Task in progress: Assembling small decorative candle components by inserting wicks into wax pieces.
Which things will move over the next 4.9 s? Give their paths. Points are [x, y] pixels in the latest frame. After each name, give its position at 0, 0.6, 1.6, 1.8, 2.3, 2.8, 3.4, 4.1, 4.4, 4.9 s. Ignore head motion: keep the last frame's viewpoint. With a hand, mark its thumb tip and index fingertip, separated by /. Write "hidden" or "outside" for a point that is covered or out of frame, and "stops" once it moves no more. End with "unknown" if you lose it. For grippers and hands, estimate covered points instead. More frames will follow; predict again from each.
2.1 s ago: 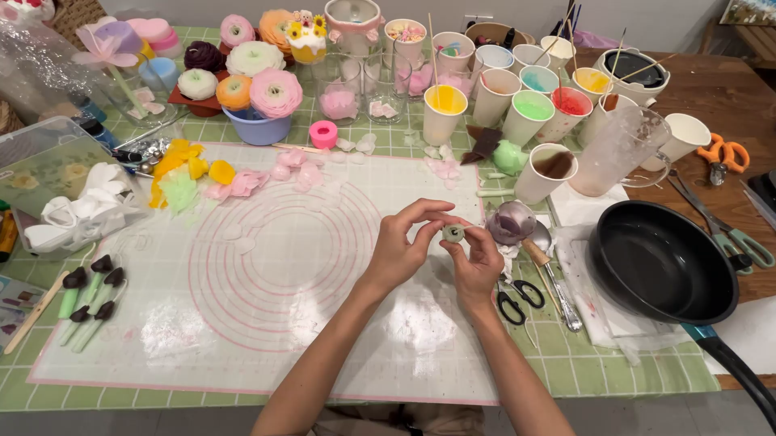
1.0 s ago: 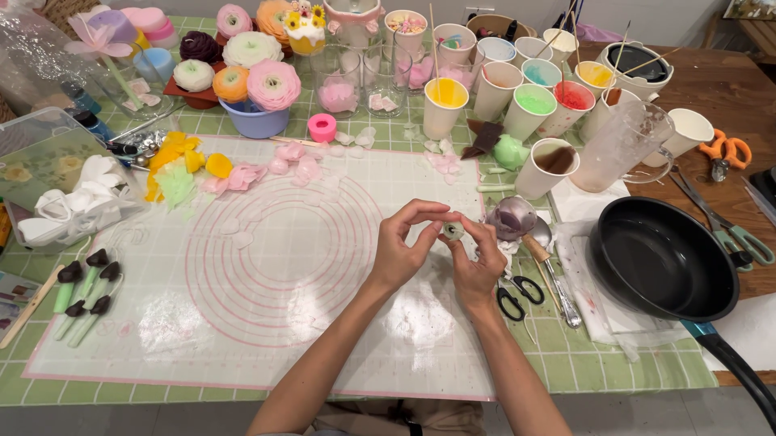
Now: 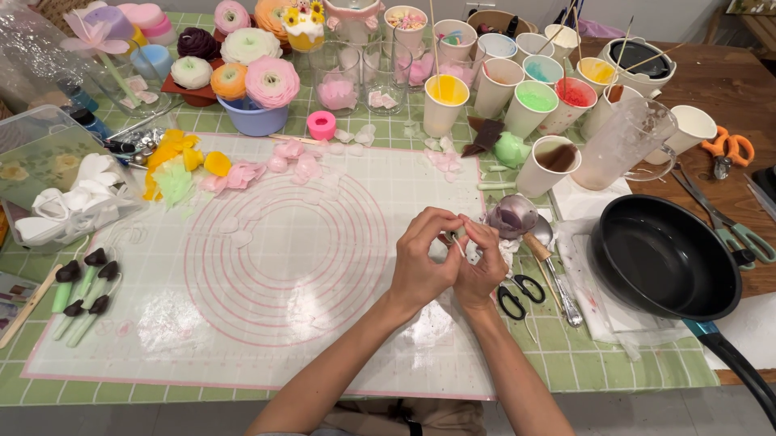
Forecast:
pale green wax flower bud with stem and wick: [455, 234] [466, 230] [465, 223] [474, 209] [458, 205] [460, 206] [443, 237] [457, 209] stops
small pale wax petal: [411, 127] [411, 127] [411, 127] [410, 126] [409, 125] [408, 123] [600, 176] [552, 158] [531, 149] [492, 135]
left hand: [461, 240]/[460, 223] [474, 244]/[460, 221] [463, 233]/[452, 201] [403, 129]/[405, 117] [406, 130]/[411, 119] [408, 121]/[406, 117] [575, 177]/[592, 170] [631, 241]/[637, 244] [632, 233]/[639, 232] [469, 146]/[483, 127]
right hand: [453, 235]/[467, 224] [456, 235]/[475, 224] [456, 231]/[469, 214] [466, 215]/[477, 199] [462, 209]/[452, 199] [458, 214]/[458, 197] [451, 220]/[456, 201] [462, 212]/[452, 202] [460, 212]/[454, 199] [459, 214]/[467, 198]

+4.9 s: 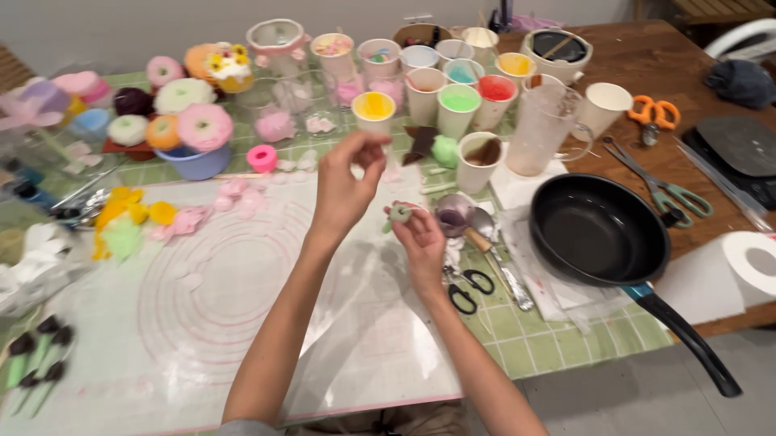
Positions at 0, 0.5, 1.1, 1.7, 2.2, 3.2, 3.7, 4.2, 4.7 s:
pale green wax flower bud with stem and wick: [399, 214] [384, 229] [376, 232] [378, 234] [380, 229] [388, 229] [388, 228] [390, 220] [381, 224]
small pale wax petal: [388, 145] [354, 209] hidden hidden hidden hidden hidden hidden hidden
left hand: [380, 158]/[388, 138] [358, 213]/[365, 197] [359, 227]/[371, 212] [353, 230]/[364, 209] [362, 234]/[367, 220] [337, 180]/[348, 176] [324, 158]/[326, 158] [434, 133]/[431, 127] [555, 219]/[563, 219]
right hand: [397, 224]/[403, 207] [378, 241]/[392, 221] [378, 240]/[393, 216] [380, 242]/[387, 221] [387, 237]/[388, 216] [382, 237]/[399, 225] [378, 236]/[396, 207] [391, 225]/[387, 213] [384, 230]/[383, 215]

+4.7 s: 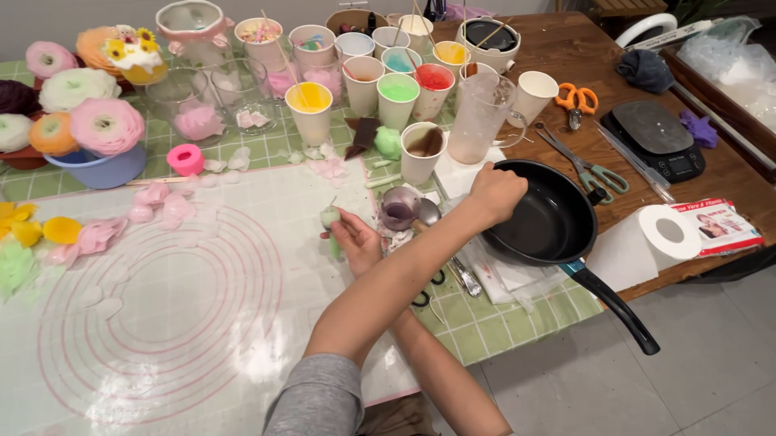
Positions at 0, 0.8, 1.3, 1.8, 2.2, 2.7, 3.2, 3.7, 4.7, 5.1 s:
small pale wax petal: [390, 123] [413, 131] [315, 204] [319, 216] hidden hidden hidden hidden hidden hidden
left hand: [501, 202]/[508, 201] [406, 131]/[405, 128] [305, 204]/[307, 198] [306, 217]/[313, 212] [308, 217]/[315, 214] [307, 225]/[311, 214] [308, 228]/[317, 220] [301, 234]/[321, 217] [324, 231]/[323, 218] [324, 231]/[323, 221]
right hand: [333, 226]/[332, 209] [340, 222]/[346, 201] [323, 236]/[333, 215] [321, 238]/[331, 207] [325, 236]/[331, 210] [323, 240]/[329, 213] [329, 238]/[337, 217] [329, 233]/[339, 217] [325, 232]/[330, 216] [325, 234]/[327, 219]

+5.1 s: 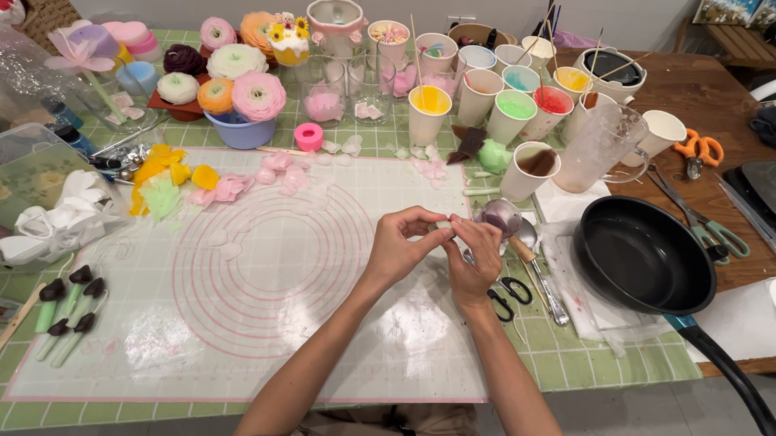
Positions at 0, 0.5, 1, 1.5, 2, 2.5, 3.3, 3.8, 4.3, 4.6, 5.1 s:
pale green wax flower bud with stem and wick: [444, 226] [447, 227] [450, 225] [471, 219] [456, 211] [452, 211] [447, 217] [445, 214] [454, 210] [452, 216] [432, 225]
small pale wax petal: hidden hidden hidden hidden hidden hidden hidden hidden [637, 190] [439, 158] [433, 214]
left hand: [447, 233]/[445, 222] [449, 234]/[449, 219] [452, 238]/[447, 210] [425, 176]/[433, 160] [382, 149]/[387, 144] [373, 137]/[377, 136] [619, 239]/[620, 239] [603, 249]/[607, 240] [625, 185]/[624, 181] [435, 158]/[435, 152] [423, 212]/[427, 206]
right hand: [443, 235]/[454, 222] [442, 234]/[457, 220] [448, 233]/[460, 212] [461, 225]/[478, 207] [471, 217]/[449, 208] [456, 220]/[445, 204] [447, 227]/[448, 208] [447, 225]/[443, 206] [453, 223]/[459, 203] [446, 226]/[457, 208] [427, 238]/[439, 219]

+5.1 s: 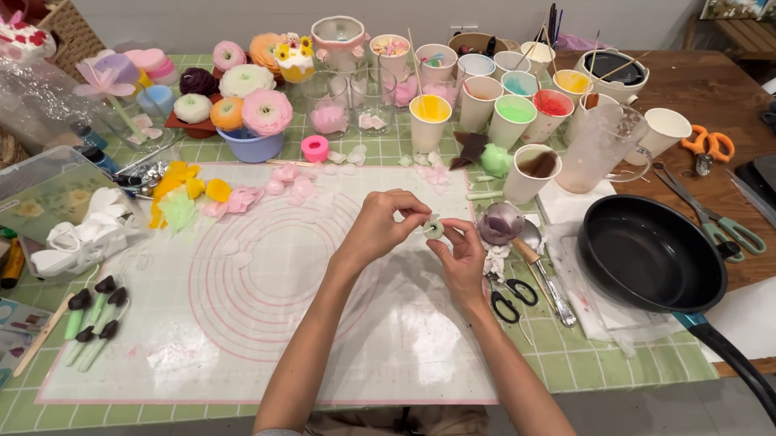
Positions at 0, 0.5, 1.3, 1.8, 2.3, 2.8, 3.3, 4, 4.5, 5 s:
pale green wax flower bud with stem and wick: [433, 229] [427, 233] [439, 229] [434, 227] [437, 228] [440, 228] [445, 227] [442, 226] [439, 225] [453, 213]
left hand: [422, 216]/[427, 210] [418, 223]/[426, 218] [415, 231]/[433, 220] [442, 234]/[439, 220] [439, 234]/[437, 221] [441, 234]/[438, 220] [447, 241]/[439, 215] [441, 238]/[437, 213] [441, 238]/[438, 213] [393, 148]/[395, 144]
right hand: [429, 242]/[440, 223] [423, 245]/[430, 219] [436, 239]/[445, 220] [437, 236]/[447, 223] [436, 235]/[447, 222] [440, 234]/[452, 218] [443, 234]/[453, 214] [442, 235]/[452, 213] [434, 235]/[446, 211] [462, 218]/[446, 207]

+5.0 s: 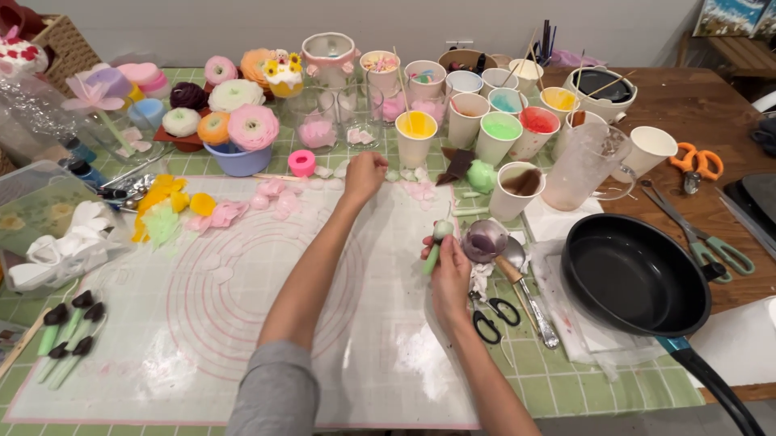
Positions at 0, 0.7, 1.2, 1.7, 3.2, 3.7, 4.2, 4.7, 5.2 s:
pale green wax flower bud with stem and wick: [441, 233] [437, 233] [436, 233] [437, 230] [417, 237] [436, 228] [427, 237] [420, 239] [422, 241]
small pale wax petal: hidden hidden [389, 173] [391, 191] hidden [524, 152] [422, 216] [420, 231] hidden
left hand: [384, 166]/[386, 162] [388, 173]/[389, 164] [382, 170]/[390, 162] [387, 193]/[390, 187] [597, 263]/[603, 262] [518, 155]/[522, 146] [412, 214]/[416, 209] [409, 230]/[418, 229] [404, 234]/[419, 229]
right hand: [450, 238]/[434, 226] [442, 238]/[426, 232] [436, 238]/[434, 225] [436, 236]/[435, 223] [418, 247]/[419, 231] [434, 241]/[442, 224] [422, 248]/[433, 231] stops

